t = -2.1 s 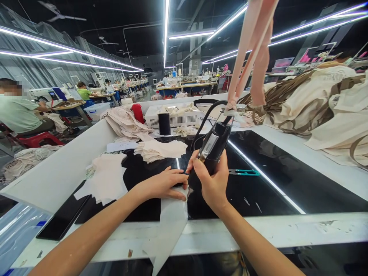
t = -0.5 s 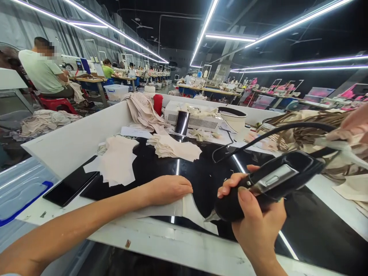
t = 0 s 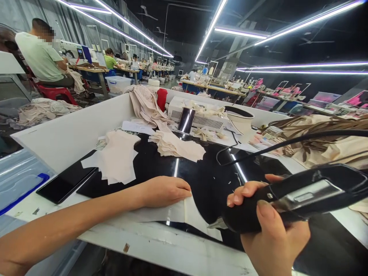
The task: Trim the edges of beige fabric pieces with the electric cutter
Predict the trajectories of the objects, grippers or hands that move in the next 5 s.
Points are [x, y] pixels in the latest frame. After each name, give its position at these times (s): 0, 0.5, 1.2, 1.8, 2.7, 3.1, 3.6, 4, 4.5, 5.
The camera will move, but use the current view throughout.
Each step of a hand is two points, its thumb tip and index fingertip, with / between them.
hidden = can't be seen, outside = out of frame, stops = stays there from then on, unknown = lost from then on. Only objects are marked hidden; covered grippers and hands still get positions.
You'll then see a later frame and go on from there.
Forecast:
black electric cutter: [296, 199] [260, 158] [246, 155] [250, 161] [259, 167] [264, 172] [297, 186] [315, 207] [298, 196] [278, 186]
beige fabric piece: [175, 212] [175, 211] [175, 211] [175, 210] [175, 209] [175, 211] [175, 210] [171, 204] stops
left hand: [184, 197]/[190, 200] [183, 195]/[190, 200] [184, 196]/[190, 198] [184, 197]/[190, 198] [189, 208]/[190, 209] [186, 208]/[188, 210] [187, 208]/[189, 209] [194, 220]/[195, 223] [187, 219]/[192, 222] [189, 219]/[194, 222]
right hand: [254, 194]/[267, 179] [233, 156]/[247, 150] [221, 154]/[233, 148] [226, 157]/[240, 150] [229, 164]/[242, 156] [233, 167]/[246, 158] [251, 178]/[266, 167] [260, 197]/[276, 184] [249, 185]/[259, 186] [237, 179]/[248, 179]

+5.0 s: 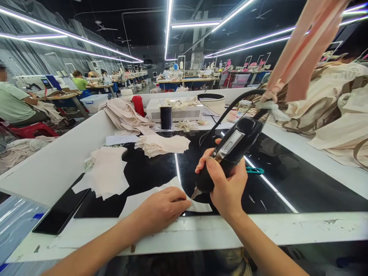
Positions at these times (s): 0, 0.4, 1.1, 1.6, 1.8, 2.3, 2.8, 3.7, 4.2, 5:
black electric cutter: [229, 152] [222, 150] [234, 141] [243, 130] stops
beige fabric piece: [164, 198] [162, 199] [167, 204] [170, 197] [176, 167] [166, 143] [162, 145] stops
beige fabric piece: [108, 172] [108, 172] [108, 172] [108, 172] [108, 172] [108, 172] [108, 172] [111, 171] [163, 189] [162, 200]
left hand: [185, 206]/[192, 207] [186, 206]/[191, 207] [187, 197]/[187, 198] [185, 164]/[185, 166] [171, 136]/[173, 135] [158, 129]/[156, 128] [132, 143]/[129, 143] [118, 157]/[118, 159] [165, 174]/[164, 175] unknown
right hand: [204, 157]/[214, 154] [198, 154]/[208, 151] [221, 151]/[238, 136] [180, 198]/[176, 189] [179, 170]/[177, 171] [179, 133]/[181, 136] [178, 147]/[176, 144] [155, 174]/[157, 168] [167, 182]/[166, 184] [167, 219]/[182, 212]

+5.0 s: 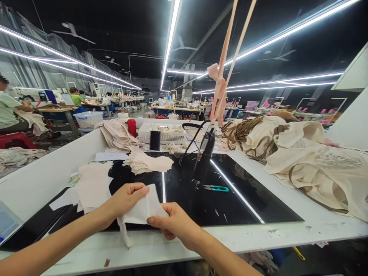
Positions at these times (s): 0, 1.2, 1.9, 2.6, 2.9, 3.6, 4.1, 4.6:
black electric cutter: [204, 156] [204, 156] [204, 156] [193, 159] [196, 169] [190, 172] stops
beige fabric piece: [143, 209] [146, 198] stops
right hand: [144, 223]/[159, 222] [183, 184]/[169, 179] [186, 183]/[176, 177] [181, 161]/[192, 157] [182, 173]/[193, 170] [174, 178]/[186, 174] stops

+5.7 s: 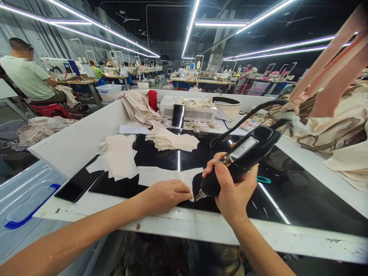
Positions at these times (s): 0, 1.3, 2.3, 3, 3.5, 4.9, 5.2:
black electric cutter: [241, 159] [238, 161] [257, 145] [256, 145] [255, 144] [263, 151] [256, 146]
beige fabric piece: [170, 179] [170, 179] [168, 189] [167, 190] [167, 189] [170, 190] [171, 191]
left hand: [184, 197]/[194, 199] [185, 198]/[194, 199] [203, 191]/[206, 189] [203, 191]/[206, 190] [203, 191]/[206, 190] [196, 194]/[200, 196] [194, 194]/[199, 196]
right hand: [213, 160]/[231, 157] [211, 163]/[226, 160] [232, 145]/[249, 147] [231, 146]/[247, 147] [231, 146]/[248, 145] [235, 150]/[254, 148] [229, 146]/[249, 144]

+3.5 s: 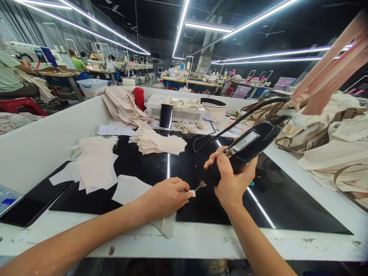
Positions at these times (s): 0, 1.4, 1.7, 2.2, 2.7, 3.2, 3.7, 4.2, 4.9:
black electric cutter: [240, 151] [248, 158] [241, 154] [238, 154] [246, 157] [248, 160] [249, 164] [251, 170] [250, 175]
left hand: [189, 199]/[192, 197] [181, 203]/[186, 204] [179, 203]/[185, 204] [179, 202]/[185, 205] [180, 203]/[184, 205] [180, 203]/[184, 205] [175, 201]/[180, 197] [165, 203]/[175, 203] [168, 206]/[177, 204]
right hand: [216, 152]/[233, 152] [220, 157]/[239, 155] [214, 153]/[234, 150] [212, 155]/[229, 151] [216, 156]/[236, 150] [217, 160]/[236, 151] [217, 163]/[237, 160] [217, 168]/[239, 169] [217, 172]/[238, 173]

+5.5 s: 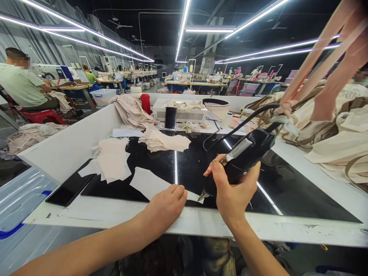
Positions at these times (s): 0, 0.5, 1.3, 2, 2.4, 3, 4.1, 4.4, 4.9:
black electric cutter: [240, 160] [240, 161] [224, 151] [224, 153] [223, 151] [224, 151] [215, 146] [217, 145] [237, 154]
left hand: [175, 198]/[184, 196] [176, 201]/[188, 199] [178, 202]/[190, 198] [170, 196]/[178, 193] [175, 189]/[186, 191] [177, 197]/[185, 196] [176, 197]/[184, 194] [167, 190]/[181, 190] [178, 191]/[176, 189]
right hand: [212, 159]/[231, 160] [212, 160]/[230, 160] [202, 151]/[217, 151] [201, 153]/[216, 153] [200, 151]/[217, 152] [199, 154]/[216, 153] [195, 147]/[210, 146] [196, 146]/[212, 145] [211, 155]/[225, 152]

